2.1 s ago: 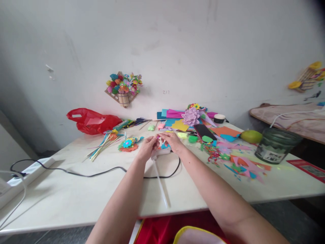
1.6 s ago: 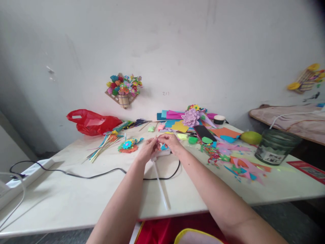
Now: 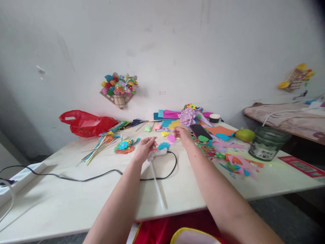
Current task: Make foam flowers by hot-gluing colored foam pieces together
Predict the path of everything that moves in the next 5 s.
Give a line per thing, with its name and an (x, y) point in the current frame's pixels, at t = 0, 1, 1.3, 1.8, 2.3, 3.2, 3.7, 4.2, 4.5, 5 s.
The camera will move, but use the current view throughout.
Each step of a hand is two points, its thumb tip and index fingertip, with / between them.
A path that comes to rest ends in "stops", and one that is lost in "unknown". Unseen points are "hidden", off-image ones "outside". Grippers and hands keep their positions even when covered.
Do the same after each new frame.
small bag of magenta beads: (171, 138) (171, 138) (171, 138) (171, 138) (171, 138) (171, 138) (167, 137) (162, 135) (150, 138) (145, 140)
left hand: (155, 138)/(157, 139) (156, 140)/(156, 142) (156, 141)/(156, 139) (154, 139)/(154, 140) (147, 138)/(147, 136) (149, 139)/(149, 137) (150, 140)/(150, 137) (153, 137)/(153, 137) (148, 133)/(152, 139) (147, 133)/(150, 141)
right hand: (176, 129)/(175, 128) (177, 143)/(178, 143) (175, 139)/(177, 139) (173, 139)/(175, 140) (174, 136)/(176, 135) (176, 140)/(176, 140) unknown

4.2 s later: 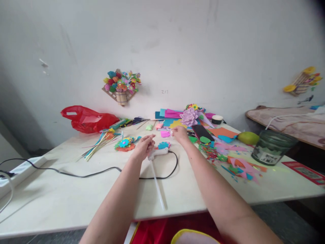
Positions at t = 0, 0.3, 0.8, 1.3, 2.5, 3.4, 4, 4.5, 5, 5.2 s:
small bag of magenta beads: (166, 134) (155, 137) (149, 139) (149, 139) (150, 138) (150, 139) (151, 139) (150, 138) (151, 138) (155, 136)
left hand: (154, 136)/(155, 136) (150, 132)/(153, 138) stops
right hand: (173, 131)/(171, 133) (165, 131)/(164, 134) (162, 132)/(161, 131) (157, 136)/(160, 139) (158, 140)/(155, 139) (161, 139)/(156, 138) (157, 135)/(157, 136) (157, 139)/(154, 137) (156, 136)/(157, 133) (161, 131)/(162, 137)

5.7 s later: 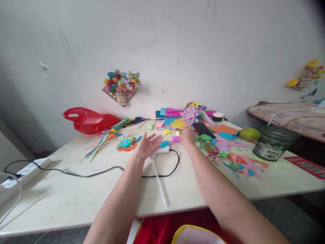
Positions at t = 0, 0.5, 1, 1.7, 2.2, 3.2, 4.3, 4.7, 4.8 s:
left hand: (147, 132)/(156, 134) (145, 132)/(154, 134) (145, 131)/(154, 132) (138, 131)/(146, 131) stops
right hand: (179, 131)/(180, 129) (152, 142)/(151, 141) (158, 134)/(161, 139) (167, 133)/(168, 133) (166, 134)/(166, 137) (172, 133)/(171, 133) stops

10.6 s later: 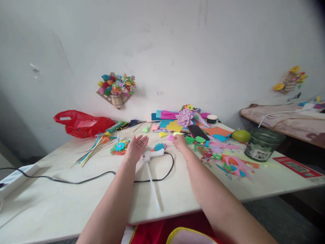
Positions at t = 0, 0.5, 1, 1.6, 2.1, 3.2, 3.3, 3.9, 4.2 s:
left hand: (135, 136)/(142, 136) (135, 136)/(142, 136) (135, 136)/(142, 136) (139, 135)/(144, 136) (152, 158)/(157, 152) (146, 153)/(155, 152) (146, 153)/(155, 152) (148, 154)/(155, 151) (150, 154)/(155, 151)
right hand: (173, 138)/(172, 141) (171, 140)/(172, 142) (170, 144)/(169, 143) (170, 140)/(169, 140) (161, 146)/(166, 150) (161, 149)/(162, 148) stops

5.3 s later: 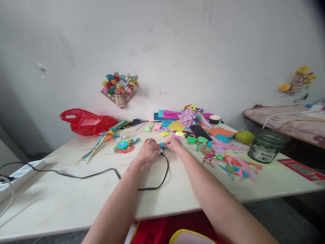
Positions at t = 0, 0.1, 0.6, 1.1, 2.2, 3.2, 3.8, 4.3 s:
left hand: (156, 151)/(162, 150) (156, 151)/(162, 150) (157, 151)/(162, 150) (157, 151)/(162, 149) (157, 151)/(162, 149) (156, 148)/(161, 145) (157, 141)/(154, 138) (157, 142)/(155, 145)
right hand: (165, 147)/(165, 146) (165, 147)/(165, 146) (164, 147)/(165, 147) (165, 146)/(165, 147) (165, 148)/(164, 147) (168, 139)/(166, 140) (164, 138)/(164, 139) (159, 138)/(161, 141)

